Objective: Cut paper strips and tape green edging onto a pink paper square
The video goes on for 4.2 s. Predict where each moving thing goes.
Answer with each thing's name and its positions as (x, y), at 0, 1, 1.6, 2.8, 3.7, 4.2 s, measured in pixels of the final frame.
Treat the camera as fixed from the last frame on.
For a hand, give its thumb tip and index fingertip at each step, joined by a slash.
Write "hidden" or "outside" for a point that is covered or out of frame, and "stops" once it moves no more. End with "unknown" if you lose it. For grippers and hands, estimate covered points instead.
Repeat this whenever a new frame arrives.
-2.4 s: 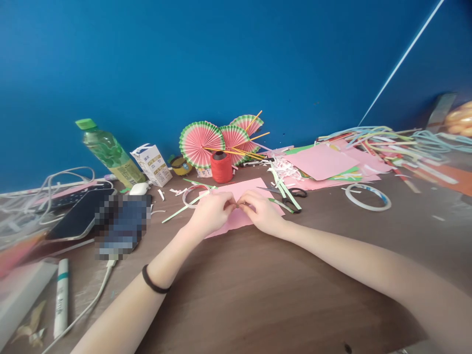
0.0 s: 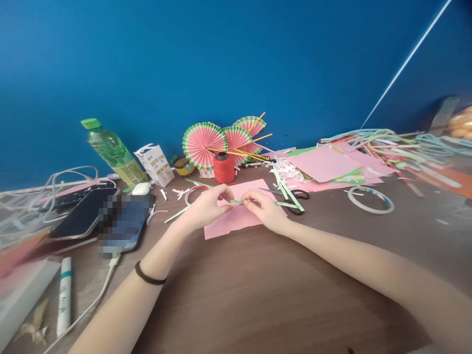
left hand: (230, 206)/(231, 201) (228, 200)/(230, 201) (226, 194)/(228, 189) (232, 197)/(235, 197) (220, 201)/(228, 206) (230, 208)/(233, 213)

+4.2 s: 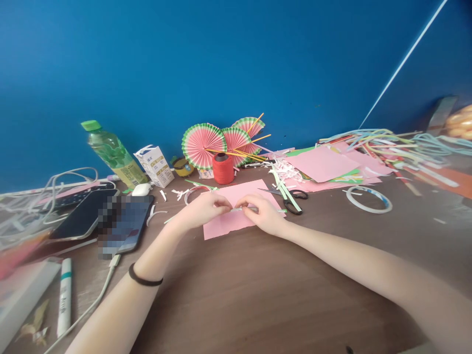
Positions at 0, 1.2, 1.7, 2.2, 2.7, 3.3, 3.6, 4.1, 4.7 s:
green paper strip: (236, 209) (239, 204) (240, 204) (240, 202) (229, 196) (227, 196) (229, 196) (226, 193) (229, 213)
left hand: (228, 209)/(232, 214) (237, 205)/(241, 210) (238, 204)/(242, 210) (237, 204)/(241, 209) (235, 206)/(238, 213) (235, 207)/(238, 214) (230, 204)/(233, 212) (217, 199)/(218, 206) (208, 216)/(205, 222)
right hand: (245, 209)/(236, 211) (243, 204)/(243, 209) (244, 203)/(244, 207) (245, 202)/(243, 206) (244, 205)/(242, 208) (243, 205)/(241, 209) (249, 194)/(246, 199) (279, 159)/(276, 161) (289, 165)/(283, 161)

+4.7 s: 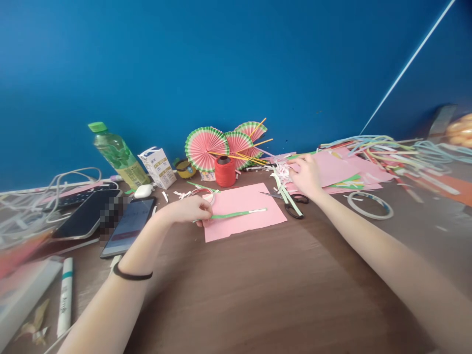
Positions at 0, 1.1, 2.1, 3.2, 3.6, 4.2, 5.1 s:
green paper strip: (232, 215) (236, 216) (237, 200) (240, 200) stops
left hand: (211, 218)/(208, 223) (227, 204)/(234, 209) (233, 203)/(237, 210) (241, 202)/(246, 204) stops
right hand: (291, 169)/(286, 165) (246, 212)/(238, 214) (247, 197)/(242, 198) (245, 200)/(243, 204) (247, 199)/(244, 204) (249, 201)/(244, 204) (250, 195)/(249, 200)

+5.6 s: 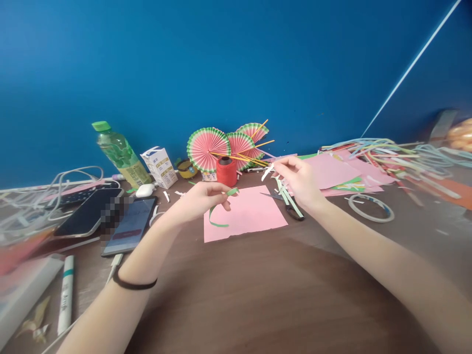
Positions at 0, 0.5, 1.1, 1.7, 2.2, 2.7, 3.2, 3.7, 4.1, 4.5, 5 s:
green paper strip: (212, 209) (213, 206) (229, 205) (228, 200) (237, 199) (239, 203) (242, 222) (246, 230) stops
left hand: (230, 197)/(235, 198) (226, 201)/(239, 197) (231, 207)/(247, 206) (227, 197)/(229, 208) (214, 209)/(214, 212) (215, 210)/(209, 210) (215, 226)/(213, 230) (216, 235)/(214, 234) (217, 237)/(213, 239) (214, 238)/(211, 240) (212, 239)/(210, 241)
right hand: (275, 164)/(274, 168) (295, 168)/(291, 167) (251, 186)/(249, 207) (257, 192)/(259, 199) (261, 188)/(269, 197) (264, 193)/(275, 201) (273, 214)/(286, 218) (279, 222)/(286, 226) stops

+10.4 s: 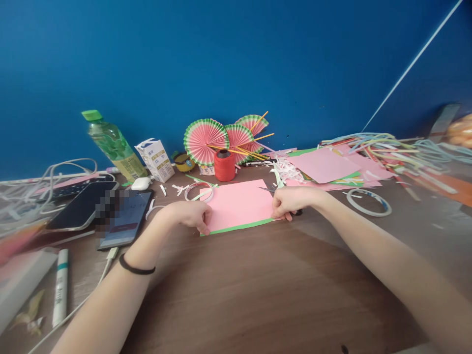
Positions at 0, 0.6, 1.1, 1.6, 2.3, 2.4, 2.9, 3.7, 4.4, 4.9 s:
left hand: (206, 235)/(203, 229) (207, 235)/(203, 228) (207, 234)/(203, 228) (207, 235)/(203, 228) (207, 235)/(203, 228) (207, 234)/(203, 229) (207, 235)/(203, 229) (207, 235)/(203, 229) (235, 226)/(224, 224) (227, 230)/(218, 226)
right hand: (275, 219)/(283, 222) (276, 219)/(284, 222) (276, 220)/(285, 222) (276, 219)/(288, 224) (279, 220)/(290, 224) (279, 221)/(290, 224) (277, 223)/(293, 224) (251, 210)/(261, 211) (240, 225)/(256, 219) (249, 227)/(263, 219)

